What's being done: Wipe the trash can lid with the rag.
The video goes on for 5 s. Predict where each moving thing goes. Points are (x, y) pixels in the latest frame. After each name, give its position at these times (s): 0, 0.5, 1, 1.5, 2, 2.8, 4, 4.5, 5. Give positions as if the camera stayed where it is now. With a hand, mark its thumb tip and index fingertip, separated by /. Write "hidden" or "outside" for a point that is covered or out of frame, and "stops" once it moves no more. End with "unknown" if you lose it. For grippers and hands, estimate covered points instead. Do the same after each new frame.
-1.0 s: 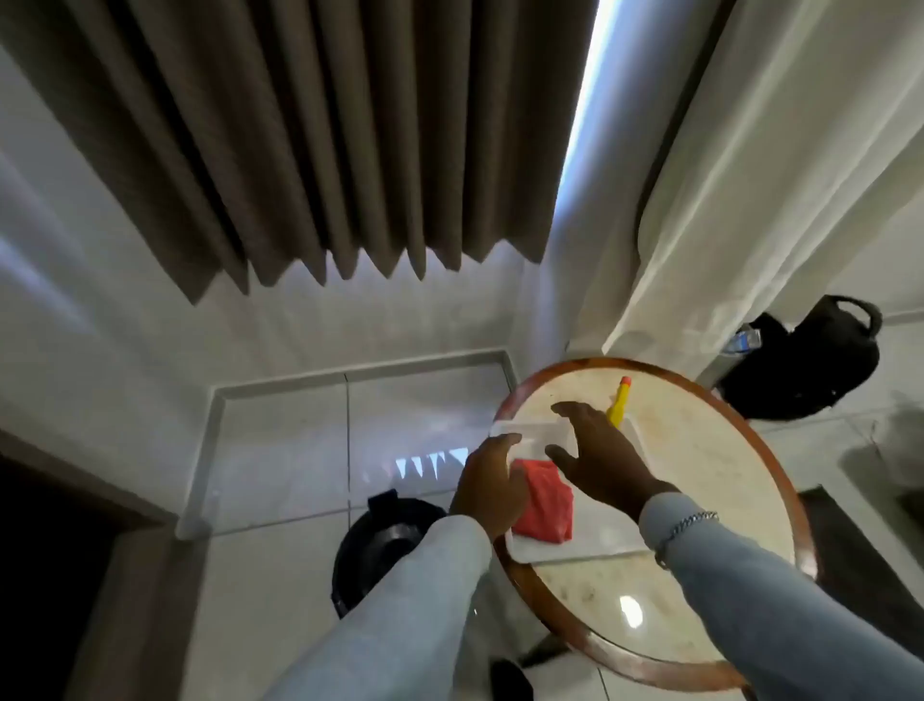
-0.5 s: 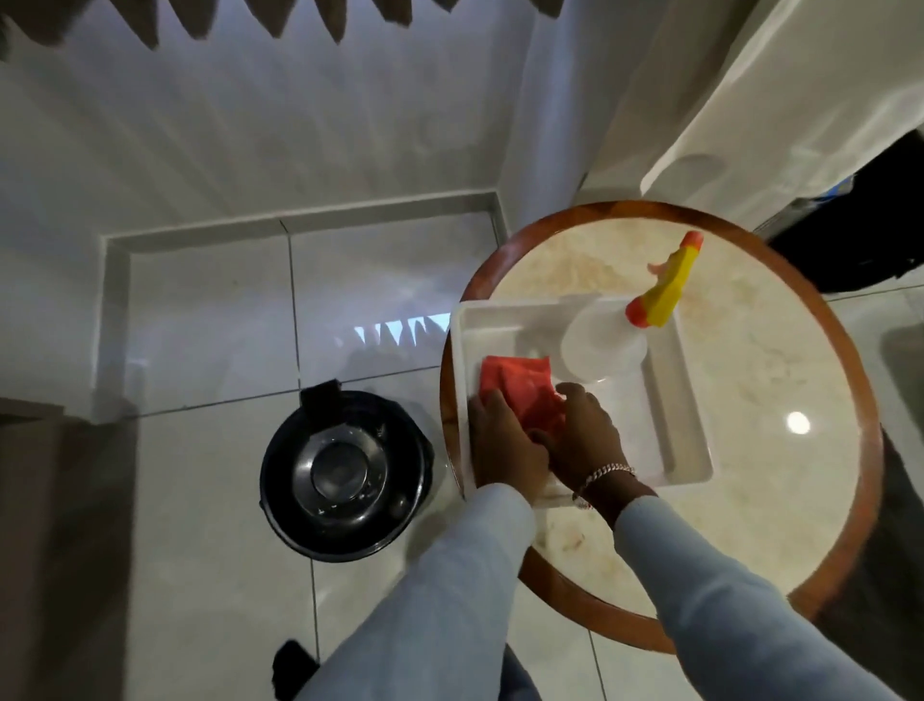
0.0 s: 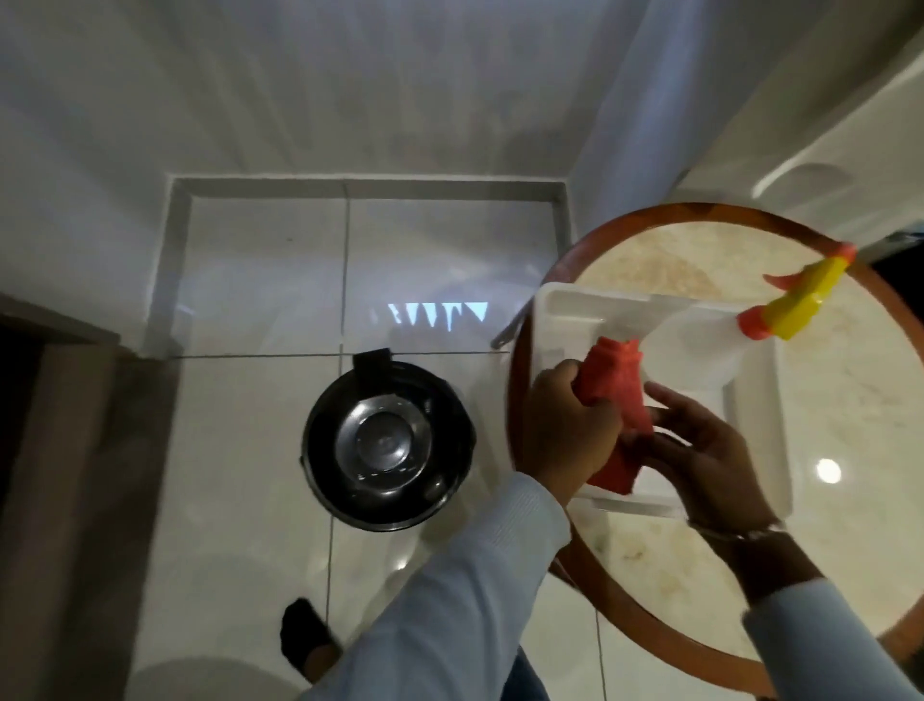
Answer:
red folded rag: (612, 412) (370, 443) (399, 434) (390, 430) (377, 450) (368, 431) (381, 428) (376, 423) (420, 428)
left hand: (610, 394)/(611, 385) (364, 428)/(362, 395) (345, 502)/(322, 411) (347, 504)/(332, 406) (343, 507)/(335, 408) (345, 506)/(335, 407) (352, 502)/(338, 406) (354, 502)/(340, 407) (355, 446)/(351, 393)
right hand: (627, 441)/(640, 387) (362, 445)/(391, 390) (398, 428)/(416, 396) (366, 455)/(384, 409) (356, 472)/(362, 433) (340, 453)/(350, 414) (356, 440)/(365, 410) (347, 439)/(358, 406) (398, 441)/(411, 409)

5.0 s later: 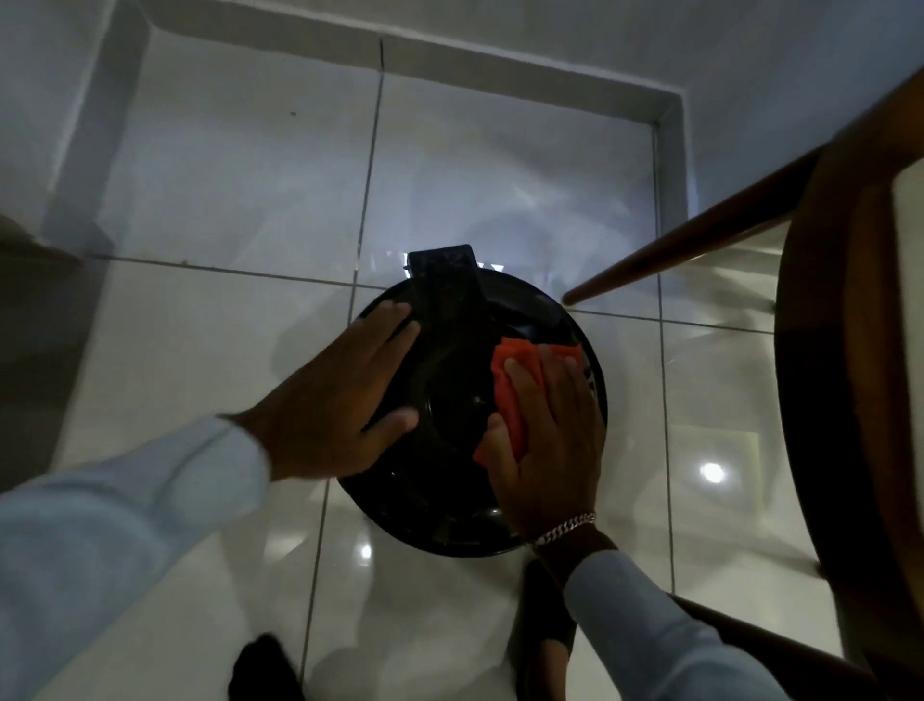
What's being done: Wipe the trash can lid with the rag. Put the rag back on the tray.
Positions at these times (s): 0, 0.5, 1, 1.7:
red folded rag: (531, 397) (428, 441) (433, 515) (585, 431)
left hand: (420, 417)/(415, 320) (473, 324)/(483, 269) (474, 332)/(487, 271) (527, 325)/(561, 338)
right hand: (496, 416)/(516, 362) (377, 491)/(378, 429) (446, 573)/(375, 541) (546, 441)/(614, 347)

